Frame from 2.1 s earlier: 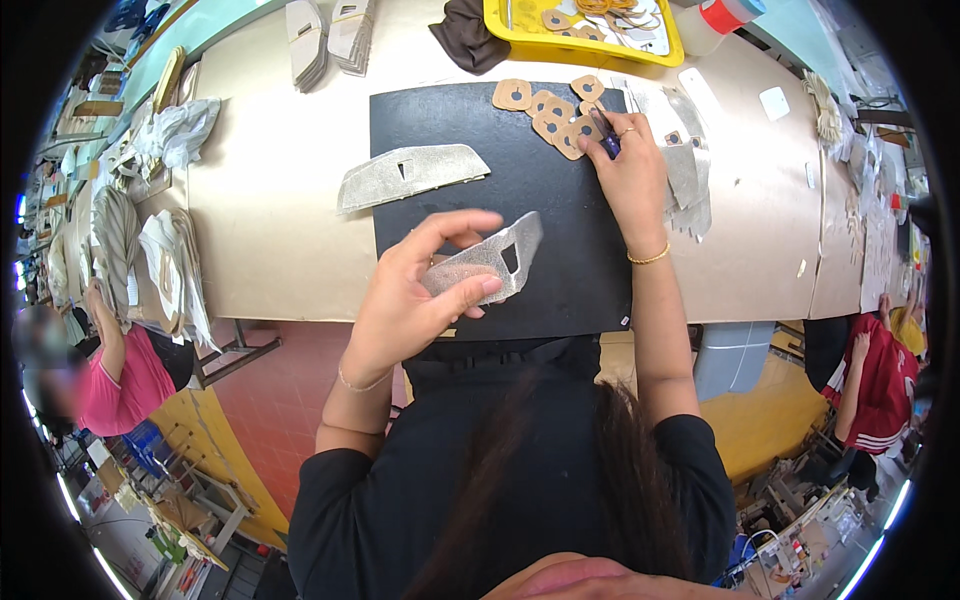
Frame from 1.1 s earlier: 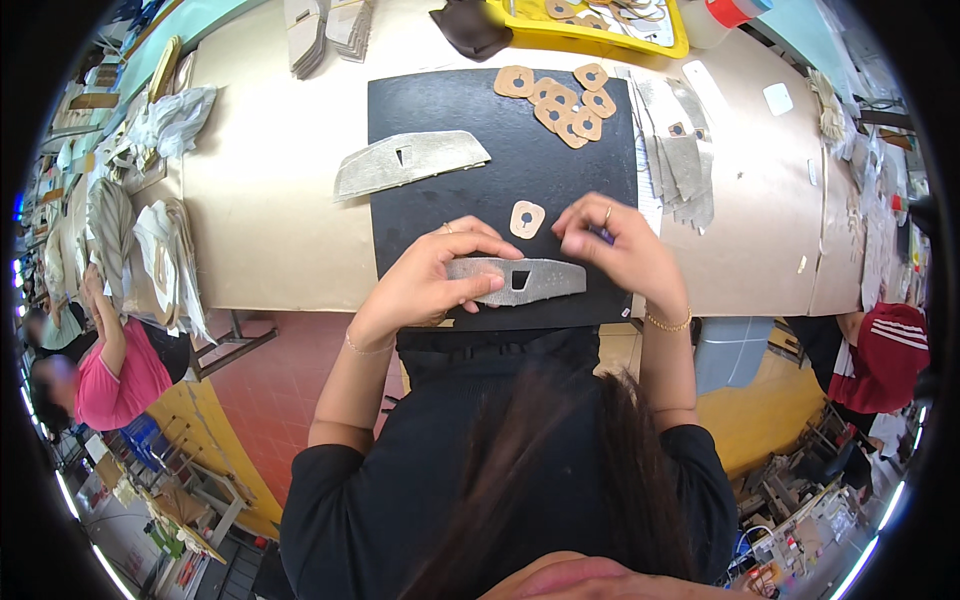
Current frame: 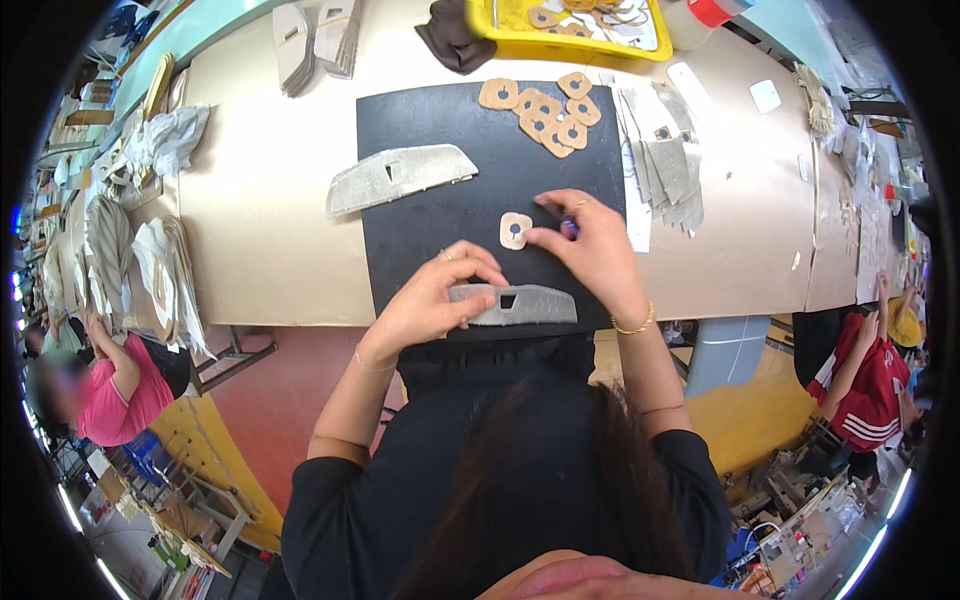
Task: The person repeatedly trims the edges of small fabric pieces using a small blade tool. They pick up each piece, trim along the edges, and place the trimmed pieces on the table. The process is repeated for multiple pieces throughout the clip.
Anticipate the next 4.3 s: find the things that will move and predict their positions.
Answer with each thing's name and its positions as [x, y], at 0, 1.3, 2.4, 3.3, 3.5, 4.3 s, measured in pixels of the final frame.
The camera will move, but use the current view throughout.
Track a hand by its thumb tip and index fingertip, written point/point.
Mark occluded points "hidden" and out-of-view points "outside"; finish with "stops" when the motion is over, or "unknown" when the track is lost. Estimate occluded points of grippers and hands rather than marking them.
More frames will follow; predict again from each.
grey fabric piece with cutout: [510, 304] [525, 294] [526, 296] [518, 268] [524, 242] [524, 226]
purple thread snips: [569, 228] [566, 21] [570, 178] [595, 252] [598, 229] [592, 222]
tan patch with keyhole: [514, 229] [502, 12] stops
tan patch with keyhole: hidden hidden [535, 190] [524, 219] stops
left hand: [495, 301]/[502, 290] [506, 282]/[517, 265] [505, 287]/[516, 270] [502, 266]/[510, 247] [503, 243]/[503, 217] [505, 227]/[498, 201]
right hand: [534, 238]/[548, 204] [528, 30]/[540, 25] [544, 191]/[538, 169] [554, 267]/[577, 241] [562, 231]/[570, 215] [561, 226]/[571, 210]

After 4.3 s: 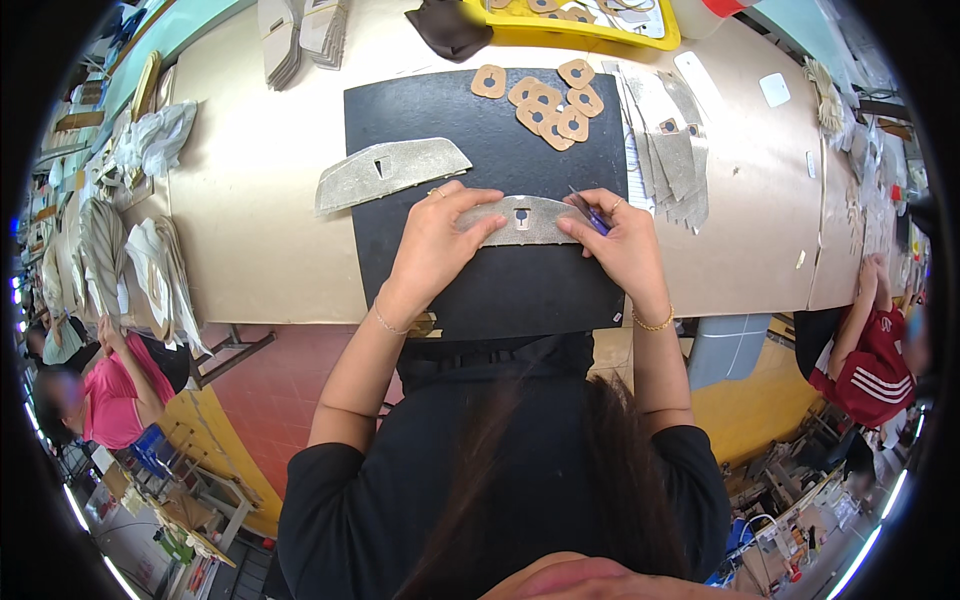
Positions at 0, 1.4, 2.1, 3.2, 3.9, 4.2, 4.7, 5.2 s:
grey fabric piece with cutout: [522, 220] [523, 219] [524, 219] [598, 154] [677, 135] [675, 143] stops
grey fabric piece with cutout and stained back: [389, 169] [389, 169] [389, 169] [389, 169] [398, 157] [318, 129] [443, 182] [488, 208]
purple thread snips: [593, 217] [590, 217] [584, 215] [673, 208] [674, 191] [645, 192] [569, 232] [587, 220]
tan patch with keyhole: [522, 217] [522, 217] [522, 217] [608, 163] [679, 137] stops
left hand: [501, 223]/[494, 195] [499, 221]/[495, 197] [497, 231]/[507, 209] [433, 200]/[424, 162] [392, 183]/[385, 170] [319, 160]/[324, 162] [396, 189]/[409, 196] [451, 227]/[456, 221]
right hand: [561, 222]/[571, 204] [561, 219]/[571, 201] [560, 218]/[571, 201] [644, 186]/[650, 178] [660, 172]/[655, 167] [628, 175]/[621, 172] [523, 243]/[549, 196] [513, 234]/[523, 184]

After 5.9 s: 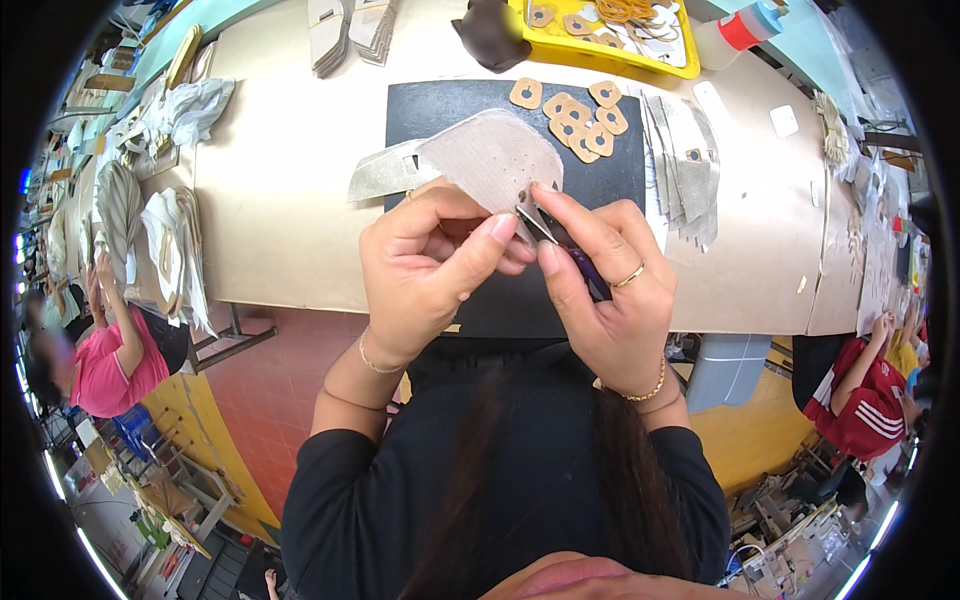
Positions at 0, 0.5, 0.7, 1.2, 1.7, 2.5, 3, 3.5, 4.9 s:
grey fabric piece with cutout and stained back: [502, 162] [499, 169] [499, 172] [506, 175] [521, 176] [522, 206] [528, 202] [522, 200] [524, 181]
purple thread snips: [570, 255] [567, 245] [569, 244] [574, 240] [579, 236] [575, 238] [578, 240] [580, 241] [558, 232]
left hand: [500, 225]/[497, 227] [502, 225]/[506, 203] [502, 227]/[506, 208] [512, 231]/[501, 234] [508, 217]/[507, 222] [516, 229]/[518, 220] [520, 234]/[520, 223] [519, 237]/[523, 221] [506, 224]/[517, 181]
right hand: [546, 250]/[539, 190] [549, 254]/[534, 196] [556, 252]/[537, 195] [556, 245]/[536, 198] [561, 245]/[552, 186] [571, 249]/[547, 198] [575, 256]/[550, 204] [572, 250]/[548, 200] [552, 246]/[549, 177]

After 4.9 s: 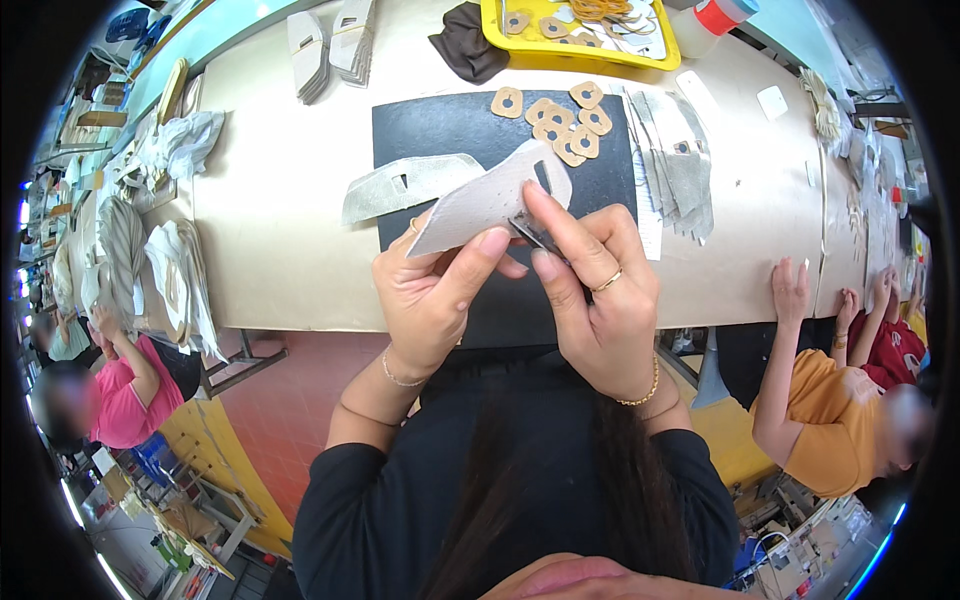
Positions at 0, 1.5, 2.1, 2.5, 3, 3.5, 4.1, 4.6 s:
purple thread snips: [542, 243] [551, 241] [554, 231] [579, 251] [572, 253] [580, 256] [579, 253] [577, 269]
left hand: [489, 239]/[497, 196] [486, 240]/[499, 199] [485, 228]/[502, 194] [473, 221]/[490, 191] [475, 225]/[493, 194] [483, 226]/[503, 198] stops
right hand: [538, 256]/[527, 189] [549, 257]/[532, 199] [551, 247]/[535, 192] [538, 261]/[561, 199] [538, 257]/[554, 225] [540, 265]/[562, 224] [543, 259]/[564, 225] [544, 269]/[561, 236]

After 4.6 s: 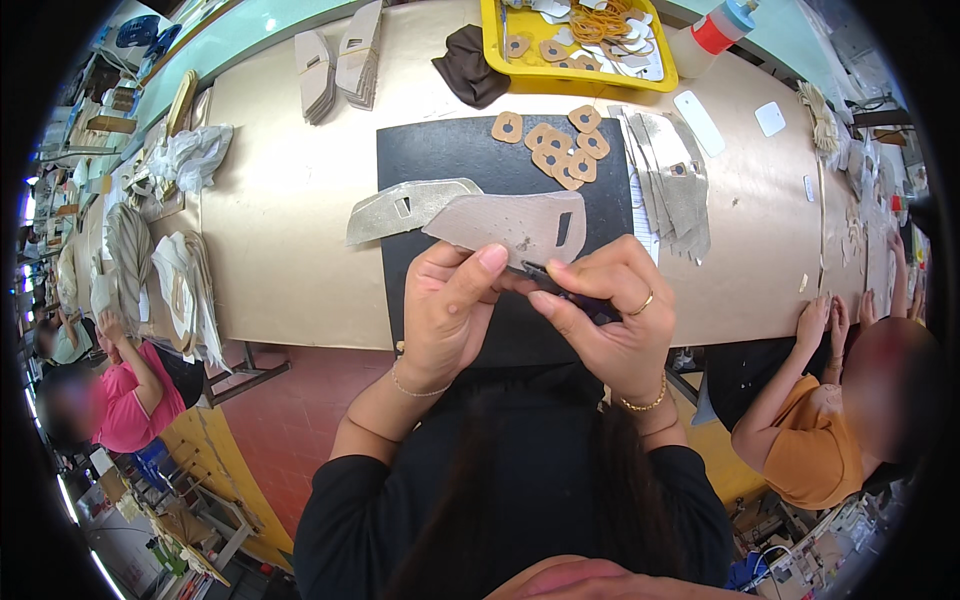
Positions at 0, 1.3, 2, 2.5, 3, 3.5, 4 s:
grey fabric piece with cutout and stained back: [509, 225] [511, 220] [415, 226] [423, 222] [421, 220] [415, 223] [399, 228]
purple thread snips: [570, 294] [586, 280] [636, 294] [635, 303] [645, 310] [646, 302] [663, 305]
left hand: [485, 251]/[507, 226] [488, 251]/[511, 222] [362, 223]/[369, 197] [373, 216]/[381, 196] [371, 215]/[379, 191] [364, 216]/[373, 197] [391, 241]/[382, 226]
right hand: [539, 293]/[554, 262] [549, 287]/[573, 256] [640, 291]/[635, 293] [640, 300]/[631, 309] [640, 316]/[642, 303] [649, 317]/[650, 305] [672, 279]/[653, 268]

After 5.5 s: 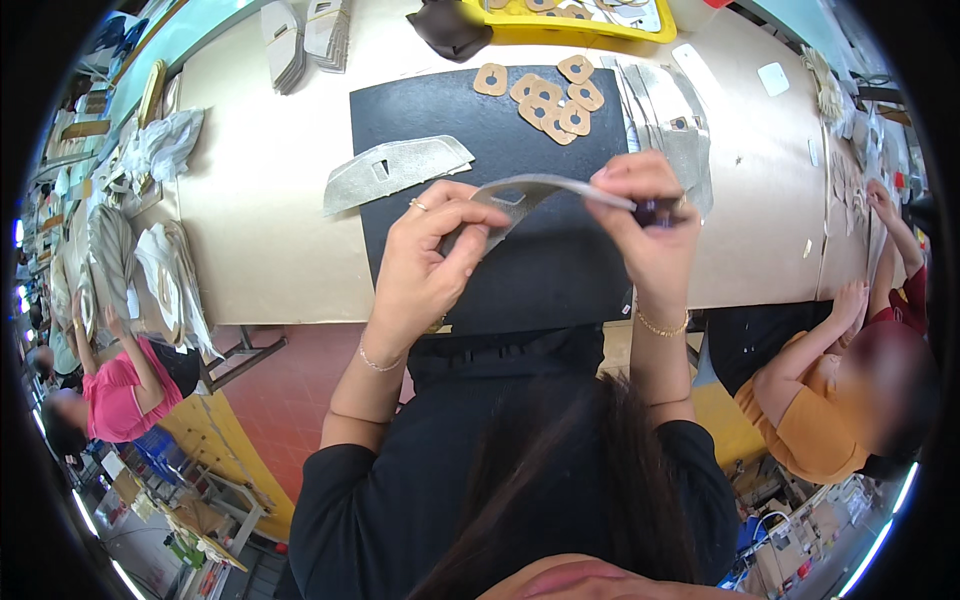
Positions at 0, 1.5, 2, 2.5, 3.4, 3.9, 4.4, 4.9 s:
grey fabric piece with cutout and stained back: [533, 189] [505, 257] [505, 255] [506, 255] [513, 255] stops
purple thread snips: [654, 211] [570, 257] stops
left hand: [500, 227]/[496, 210] [519, 280]/[524, 272] [521, 282]/[524, 268] [521, 280]/[522, 270] [513, 277]/[524, 255] [514, 280]/[528, 262] stops
right hand: [581, 210]/[589, 184] [558, 272]/[559, 231] [560, 270]/[558, 232] [560, 265]/[556, 230] [563, 267]/[560, 224] [561, 276]/[559, 229] [565, 267]/[560, 233] [559, 264]/[552, 231]

